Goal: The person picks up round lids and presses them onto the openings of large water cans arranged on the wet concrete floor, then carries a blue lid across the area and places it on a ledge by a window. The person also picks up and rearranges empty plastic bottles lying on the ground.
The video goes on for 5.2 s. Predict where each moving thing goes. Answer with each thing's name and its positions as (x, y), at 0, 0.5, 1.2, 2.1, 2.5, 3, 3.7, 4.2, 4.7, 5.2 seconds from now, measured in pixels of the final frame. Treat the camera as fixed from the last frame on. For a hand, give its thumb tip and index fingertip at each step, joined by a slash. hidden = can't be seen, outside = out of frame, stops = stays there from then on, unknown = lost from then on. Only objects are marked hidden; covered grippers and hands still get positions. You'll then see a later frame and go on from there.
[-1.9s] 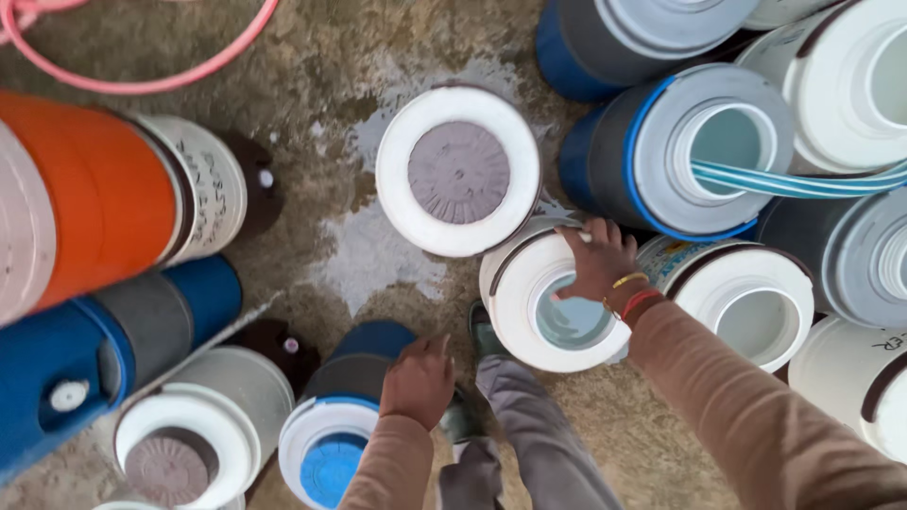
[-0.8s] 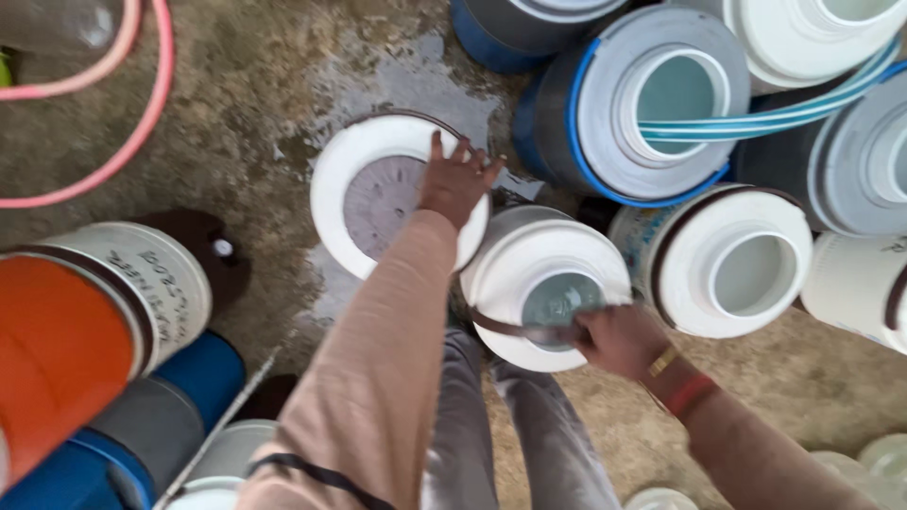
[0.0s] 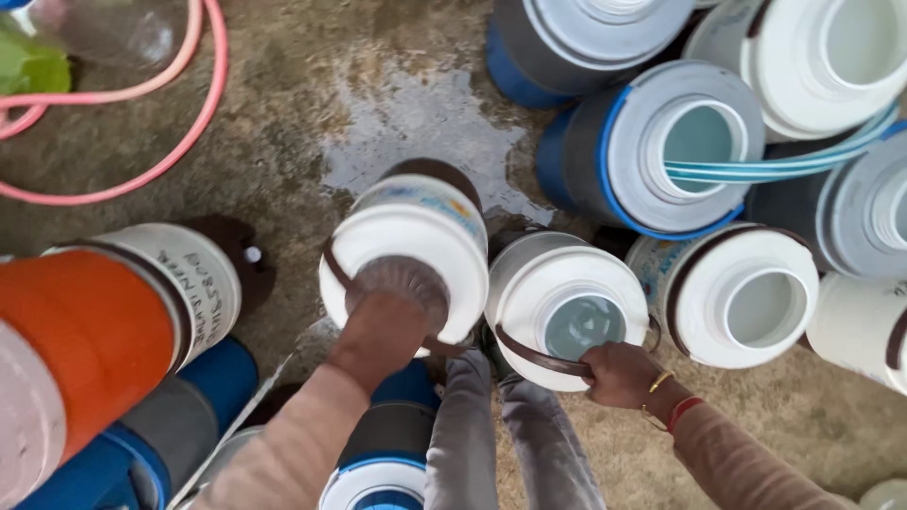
white water can with brown handle (empty): (407, 255) (310, 393) (284, 376) (476, 401) (570, 392) (563, 355) (538, 343) (532, 340) (525, 344) (532, 338)
round brown lid with white underside: (398, 295) (312, 400) (306, 400) (479, 392) (554, 370) (543, 347) (541, 331) (549, 341) (534, 357) (548, 347)
white water can with brown handle (full of water): (567, 309) (516, 295) (396, 199) (487, 283) stops
left hand: (411, 330)/(409, 333) (326, 450)/(322, 429) (290, 462)/(301, 446) (542, 476)/(513, 459) (610, 465)/(573, 440) (564, 413)/(553, 407) (508, 421)/(504, 387) (517, 412)/(510, 379) (504, 411)/(499, 382) (512, 404)/(509, 375)
right hand: (592, 378)/(594, 372) (544, 335)/(553, 330) (408, 191)/(433, 195) (639, 355)/(634, 355) (772, 486)/(761, 479) (715, 454)/(703, 443) (573, 376)/(595, 328) (495, 363)/(582, 310) (530, 427)/(492, 360) (582, 400)/(513, 392)

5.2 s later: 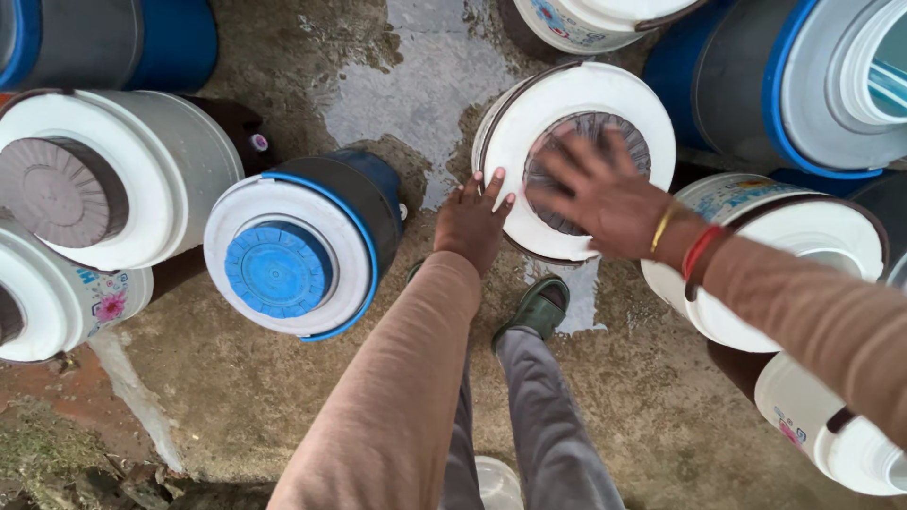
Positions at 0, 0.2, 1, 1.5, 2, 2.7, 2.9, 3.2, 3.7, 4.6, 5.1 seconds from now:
round brown lid with white underside: (587, 173) (586, 173) (593, 185) (616, 287) (505, 308) (514, 346) (532, 329) (563, 309) (548, 296) (609, 168) (597, 160)
left hand: (498, 223)/(511, 196) (502, 225)/(512, 196) (501, 218)/(513, 191) (530, 244)/(525, 229) (445, 272)/(463, 277) (507, 298)/(536, 323) (507, 302)/(538, 313) (556, 323)/(549, 298) (514, 302)/(504, 276) (484, 308)/(485, 298) (471, 290)/(474, 283)
right hand: (591, 239)/(530, 180) (535, 185)/(659, 117) (617, 254)/(520, 198) (689, 272)/(633, 231) (564, 293)/(540, 283) (552, 327)/(531, 274) (550, 288)/(548, 270) (593, 261)/(597, 259) (587, 268)/(582, 237) (653, 151)/(669, 146) (639, 145)/(633, 174)

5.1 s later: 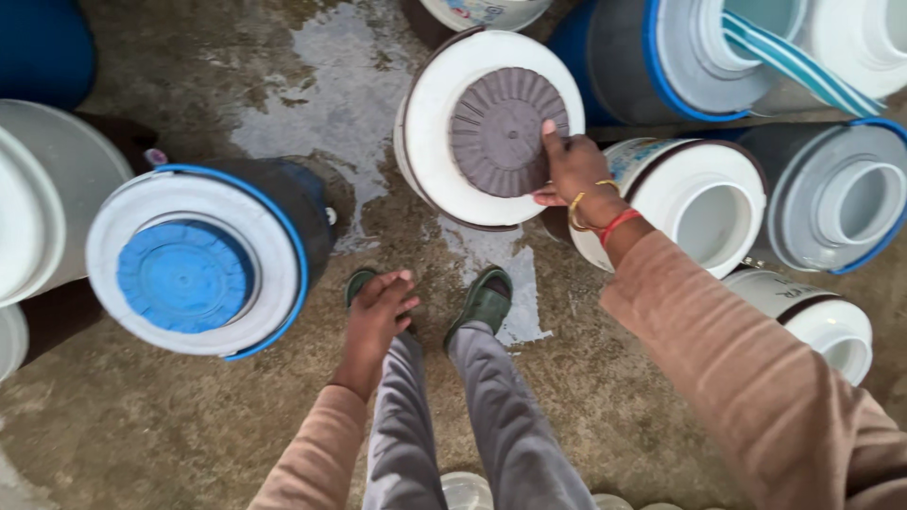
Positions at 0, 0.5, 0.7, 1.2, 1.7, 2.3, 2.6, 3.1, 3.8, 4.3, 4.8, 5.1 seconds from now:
round brown lid with white underside: (509, 132) (510, 128) (511, 128) (517, 128) (518, 124) (530, 125) (531, 131) (572, 273) outside outside outside outside
left hand: (404, 278)/(408, 275) (425, 274)/(425, 271) (422, 274)/(423, 273) (412, 283)/(415, 282) (349, 311)/(356, 306) (328, 323)/(336, 318) (338, 318)/(344, 312) (428, 312)/(434, 299) outside unknown
right hand: (545, 113)/(545, 148) (550, 122)/(543, 158) (552, 142)/(550, 169) (456, 291)/(464, 281) (448, 191)/(466, 125) (464, 138)/(559, 46) (484, 182)/(522, 49) (666, 265)/(598, 224) outside/(751, 402) unknown

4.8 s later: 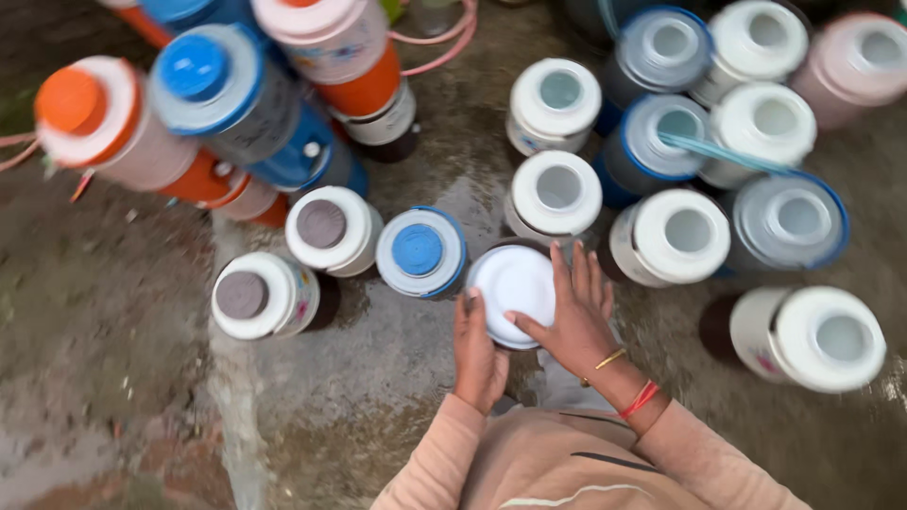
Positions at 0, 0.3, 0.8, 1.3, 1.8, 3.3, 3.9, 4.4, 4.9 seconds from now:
round brown lid with white underside: (513, 295) (509, 321) (592, 328) (709, 335) (648, 327) (706, 296) (685, 352) (709, 344) (720, 398)
teal and white striped hose: (726, 154) (726, 154) (726, 154) (726, 154) (726, 154) (726, 154) (697, 155) (810, 183) (806, 196)
left hand: (472, 294)/(483, 280) (475, 307)/(483, 297) (594, 320)/(583, 302) (725, 333)/(709, 311) (664, 323)/(648, 306) (701, 284)/(680, 283) (694, 335)/(676, 335) (708, 341)/(688, 331) (715, 391)/(694, 388)
right hand: (511, 319)/(559, 245) (600, 344)/(642, 289) (639, 372)/(660, 339) (748, 383)/(756, 346) (697, 348)/(695, 301) (751, 204)/(752, 196) (713, 160)/(722, 150) (886, 187)/(885, 173) (897, 189)/(887, 174)

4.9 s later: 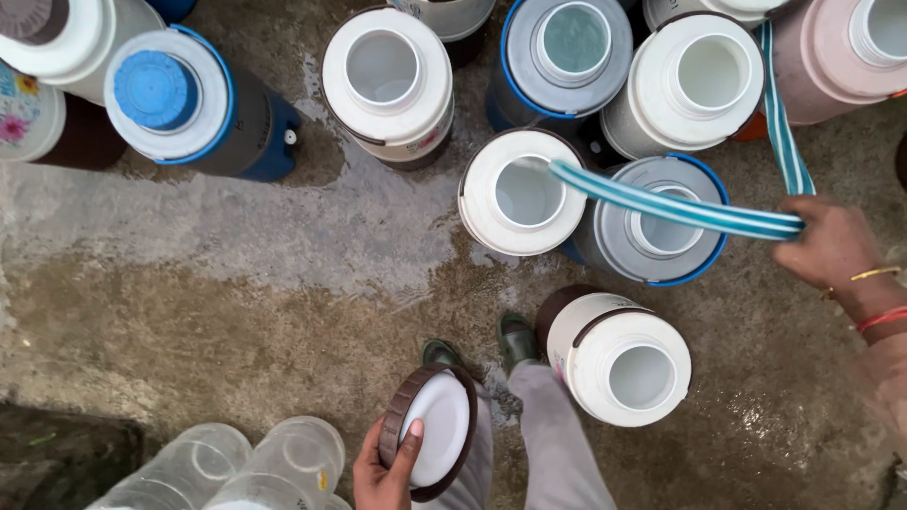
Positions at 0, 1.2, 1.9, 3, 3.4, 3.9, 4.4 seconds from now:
round brown lid with white underside: (429, 431) (508, 416) (509, 379) (233, 244) (323, 197) (366, 121) (364, 107)
white water can with brown handle (full of water): (446, 20) (446, 20) (446, 20) (446, 20) (446, 20) outside outside
teal and white striped hose: (687, 211) (651, 202) (636, 198) stops
left hand: (416, 424)/(406, 408) (499, 417)/(486, 403) (460, 369)/(462, 358) (208, 240)/(208, 237) (313, 192)/(296, 193) (361, 122)/(345, 125) (357, 106)/(341, 108)
right hand: (782, 241)/(785, 215) (591, 202)/(575, 180) (580, 329)/(561, 313) (389, 262)/(423, 234) (460, 145)/(473, 120) outside outside

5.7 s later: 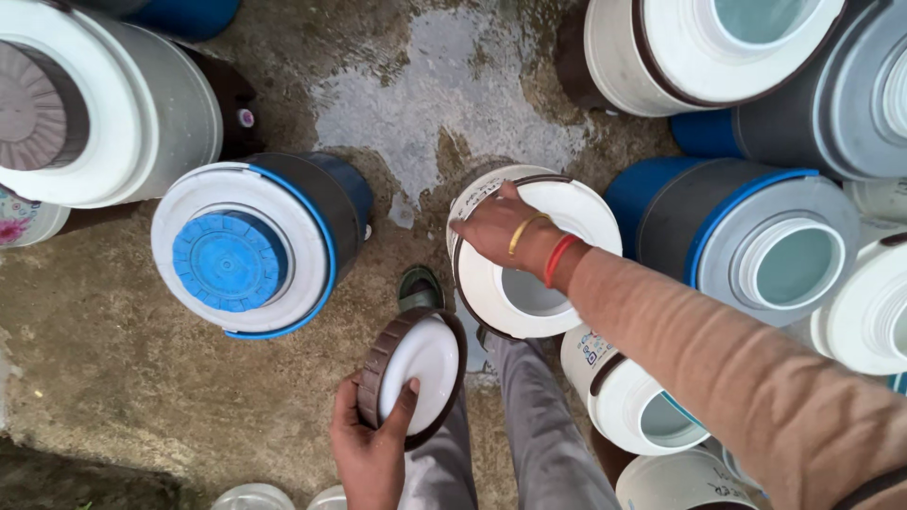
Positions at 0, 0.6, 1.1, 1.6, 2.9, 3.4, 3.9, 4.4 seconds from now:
white water can with brown handle (empty): (536, 251) (535, 250) (542, 235) (597, 186) (591, 175) stops
round brown lid with white underside: (412, 378) (419, 403) (427, 392) (413, 392) outside outside outside outside
left hand: (412, 385)/(390, 374) (418, 412)/(395, 398) (426, 402)/(401, 384) (412, 400)/(388, 379) outside outside outside outside
right hand: (487, 242)/(465, 234) (480, 248)/(468, 249) (597, 276)/(596, 271) (641, 197)/(639, 220) outside outside outside outside

